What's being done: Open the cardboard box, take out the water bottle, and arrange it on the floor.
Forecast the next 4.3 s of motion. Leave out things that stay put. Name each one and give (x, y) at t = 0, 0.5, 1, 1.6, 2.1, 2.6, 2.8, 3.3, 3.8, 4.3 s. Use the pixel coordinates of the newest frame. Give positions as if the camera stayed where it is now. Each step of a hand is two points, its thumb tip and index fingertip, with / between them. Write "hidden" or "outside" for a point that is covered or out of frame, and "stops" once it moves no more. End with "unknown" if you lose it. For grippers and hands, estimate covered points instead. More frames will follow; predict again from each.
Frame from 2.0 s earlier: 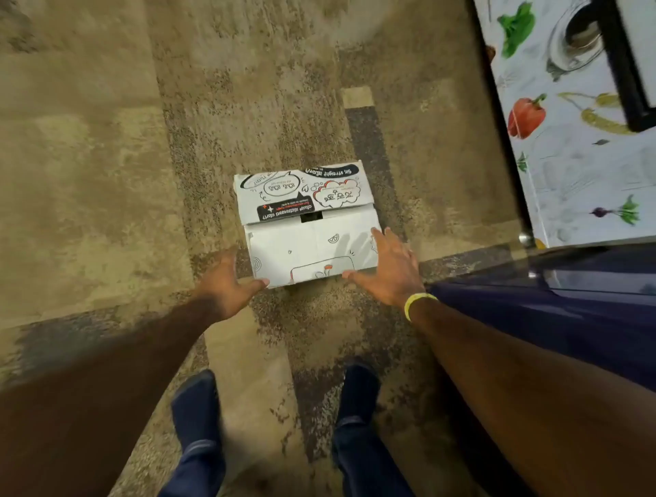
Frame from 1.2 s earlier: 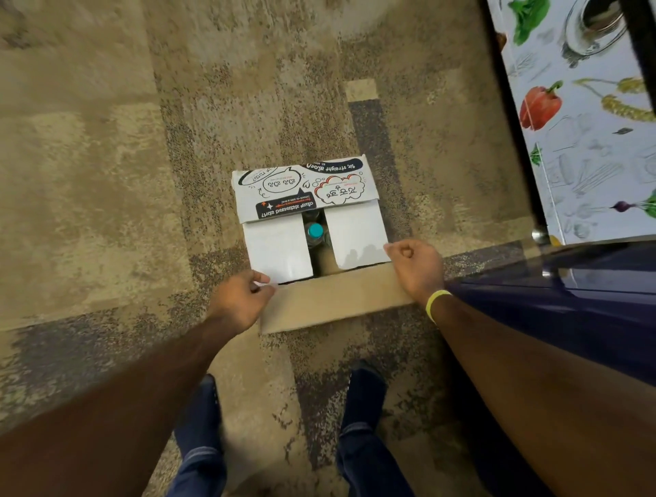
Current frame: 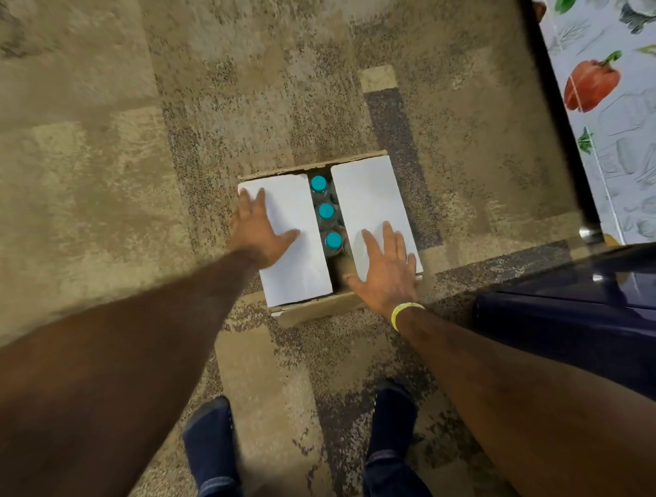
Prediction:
water bottle with teal cap: hidden hidden (276, 257) (276, 257) (276, 257) (277, 256) (276, 255) (238, 263) (123, 373) (114, 363)
water bottle with teal cap: hidden hidden (304, 254) (304, 254) (304, 254) (302, 254) (301, 253) (290, 266) (157, 345) (143, 349)
left hand: (297, 228)/(256, 188) (334, 260)/(273, 213) (203, 279)/(177, 245) (278, 304)/(264, 270) (266, 280)/(249, 249) (278, 262)/(268, 238) (277, 255)/(267, 237) (233, 258)/(228, 237) (112, 351)/(109, 340) (113, 350)/(101, 344)
right hand: (348, 274)/(368, 229) (359, 274)/(371, 223) (460, 262)/(470, 218) (389, 278)/(414, 251) (385, 260)/(397, 234) (303, 262)/(310, 237) (299, 255)/(305, 238) (284, 251)/(293, 242) (139, 324)/(165, 320) (120, 340)/(139, 330)

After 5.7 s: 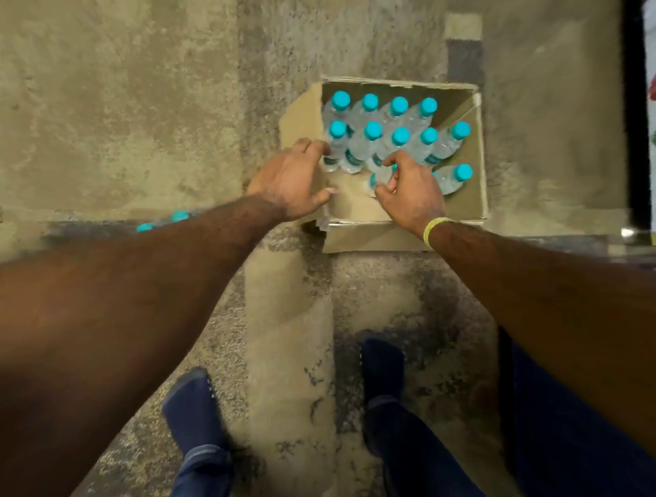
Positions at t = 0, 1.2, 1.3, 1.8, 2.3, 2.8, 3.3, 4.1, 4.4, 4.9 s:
water bottle with teal cap: (381, 180) (302, 178) (260, 199) (127, 292) (127, 249) (135, 248) stops
water bottle with teal cap: hidden (357, 174) (310, 187) (226, 232) (227, 212) (227, 216) stops
water bottle with teal cap: (451, 178) (451, 178) (451, 178) (451, 178) (451, 178) (451, 178) (451, 178) (446, 182) (441, 181) (419, 169)
left hand: (341, 188)/(333, 152) (296, 153)/(296, 142) (251, 174)/(250, 166) (101, 285)/(99, 272) (104, 248)/(103, 232) (123, 254)/(116, 229) (143, 261)/(111, 214) (340, 156)/(332, 118) (334, 146)/(328, 119) (321, 125)/(314, 98)
right hand: (385, 182)/(394, 161) (350, 142)/(362, 144) (305, 156)/(320, 155) (212, 220)/(225, 217) (214, 205)/(227, 198) (213, 215)/(223, 196) (266, 219)/(268, 193) (455, 185)/(472, 169) (443, 178)/(456, 166) (429, 152)/(437, 141)

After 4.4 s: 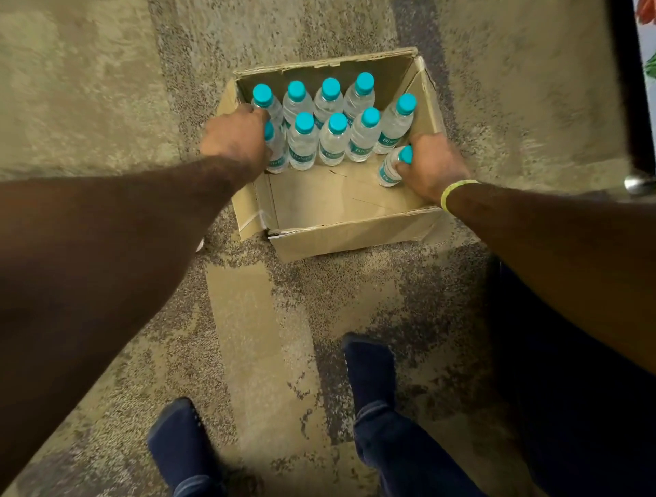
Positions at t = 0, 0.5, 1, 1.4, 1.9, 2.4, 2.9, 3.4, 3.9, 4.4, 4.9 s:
water bottle with teal cap: (274, 147) (241, 146) (169, 217) (199, 229) (193, 227) stops
water bottle with teal cap: (396, 165) (344, 163) (237, 211) (222, 233) (218, 256) (195, 269) (193, 265) (198, 260) stops
water bottle with teal cap: (302, 141) (302, 141) (302, 141) (302, 141) (302, 141) (302, 141) (302, 141) (302, 141) (302, 141) (307, 147) (243, 144)
water bottle with teal cap: (333, 139) (333, 139) (333, 139) (333, 139) (333, 139) (333, 139) (333, 139) (333, 139) (333, 139) (331, 148) (312, 133)
left hand: (266, 147)/(255, 118) (216, 134)/(205, 102) (159, 211)/(152, 185) (190, 230)/(185, 209) (154, 244)/(144, 208) (65, 336)/(53, 317) (98, 342)/(90, 323) (164, 294)/(158, 271) (284, 162)/(275, 134) (309, 149)/(311, 120) (231, 110)/(221, 77)
right hand: (396, 161)/(410, 145) (347, 143)/(359, 128) (226, 192)/(243, 181) (208, 219)/(226, 204) (205, 250)/(218, 233) (187, 270)/(195, 256) (182, 273)/(184, 242) (254, 250)/(259, 218) (337, 152)/(352, 120) (329, 149)/(331, 123) (290, 90)/(309, 89)

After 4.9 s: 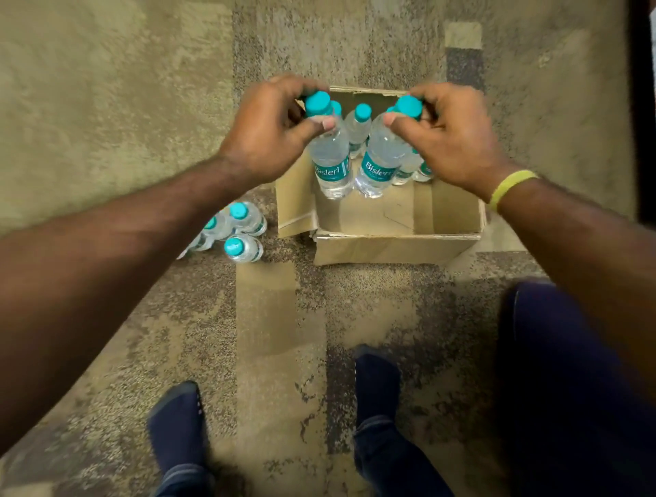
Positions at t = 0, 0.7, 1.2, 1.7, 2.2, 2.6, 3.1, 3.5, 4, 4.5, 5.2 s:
water bottle with teal cap: (329, 150) (176, 300) (175, 292) (181, 274) stops
water bottle with teal cap: (384, 152) (210, 284) (200, 278) (201, 268) (209, 266) stops
water bottle with teal cap: (407, 166) (407, 166) (407, 166) (407, 166) (407, 166) (407, 166) (407, 166) (415, 157) (393, 172) (275, 161) (84, 317)
water bottle with teal cap: (423, 171) (423, 171) (423, 171) (423, 171) (423, 171) (423, 171) (423, 171) (438, 157) (430, 162) (320, 165) (102, 304)
left hand: (331, 120)/(324, 91) (158, 277)/(148, 277) (170, 288)/(159, 279) (172, 280)/(165, 260) (167, 285)/(158, 253) (209, 260)/(199, 229) (342, 183)/(335, 143) (415, 170)/(424, 133) (410, 156)/(404, 140) (264, 127)/(265, 121) (69, 311)/(70, 292)
right hand: (386, 112)/(396, 114) (172, 256)/(208, 259) (183, 268)/(206, 262) (190, 266)/(203, 248) (215, 271)/(212, 239) (310, 235)/(313, 211) (414, 180)/(429, 156) (449, 152)/(460, 137) (434, 141)/(442, 127) (292, 126)/(311, 122) (87, 293)/(105, 285)

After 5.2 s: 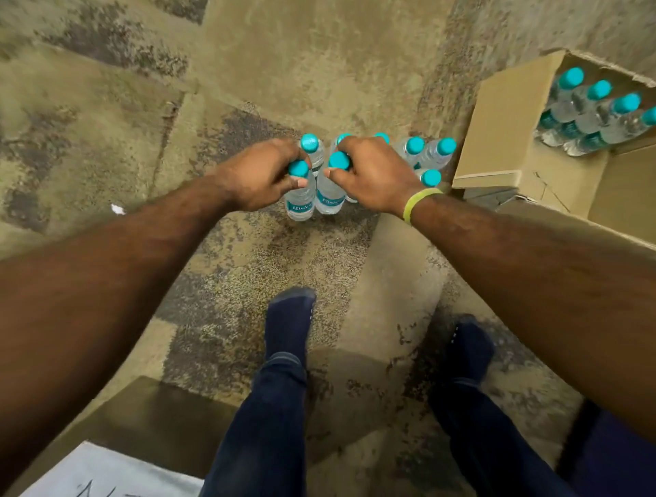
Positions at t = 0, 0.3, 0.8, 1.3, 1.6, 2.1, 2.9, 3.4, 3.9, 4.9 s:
water bottle with teal cap: (562, 91) (562, 91) (562, 91) (562, 91) (562, 91) (562, 91) (553, 108) (591, 105) (510, 181) (377, 215)
water bottle with teal cap: (579, 103) (579, 103) (579, 103) (579, 103) (579, 103) (579, 103) (562, 114) (636, 108) (553, 166) (402, 212)
left hand: (304, 181)/(302, 165) (299, 188)/(300, 169) (292, 188)/(300, 166) (314, 187)/(312, 149) (415, 178)/(415, 141) (559, 148)/(566, 92) (553, 93)/(568, 74) (629, 74)/(631, 47) (544, 147)/(535, 127) (374, 215)/(379, 189)
right hand: (329, 170)/(342, 168) (320, 175)/(329, 166) (320, 184)/(329, 163) (391, 182)/(396, 153) (490, 185)/(507, 150) (579, 168)/(617, 139) (578, 111)/(589, 92) outside (585, 126)/(584, 136) (408, 208)/(416, 202)

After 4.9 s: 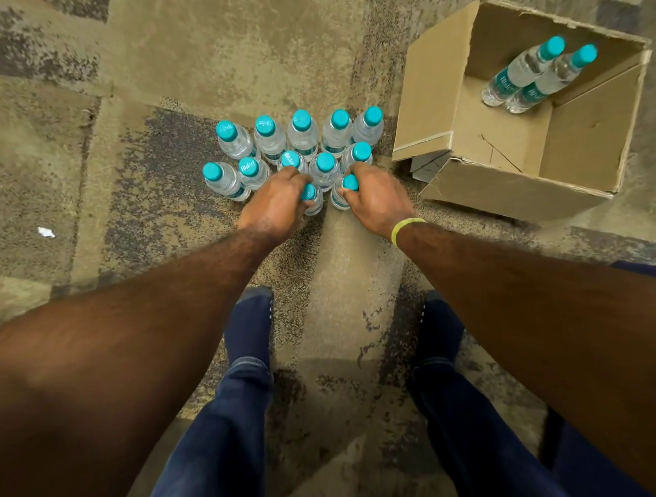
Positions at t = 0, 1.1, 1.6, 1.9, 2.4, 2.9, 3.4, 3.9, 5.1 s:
water bottle with teal cap: (523, 71) (523, 71) (523, 71) (523, 71) (527, 84) (518, 78) (428, 102) (257, 215) (249, 205)
water bottle with teal cap: (554, 78) (554, 78) (554, 78) (554, 78) (558, 78) (563, 78) (491, 80) (296, 207) (271, 199)
left hand: (307, 198)/(308, 171) (330, 199)/(327, 166) (477, 132)/(479, 78) (544, 82)/(562, 27) (537, 79)/(544, 56) (553, 48)/(549, 26) (469, 35)/(435, 42) (263, 188)/(244, 185) (245, 208)/(242, 185)
right hand: (342, 187)/(351, 179) (410, 218)/(410, 189) (505, 137)/(530, 98) (568, 91)/(599, 53) (572, 66)/(584, 48) (587, 54)/(591, 42) (501, 16)/(500, 37) (294, 185)/(315, 181) (269, 197)/(272, 184)

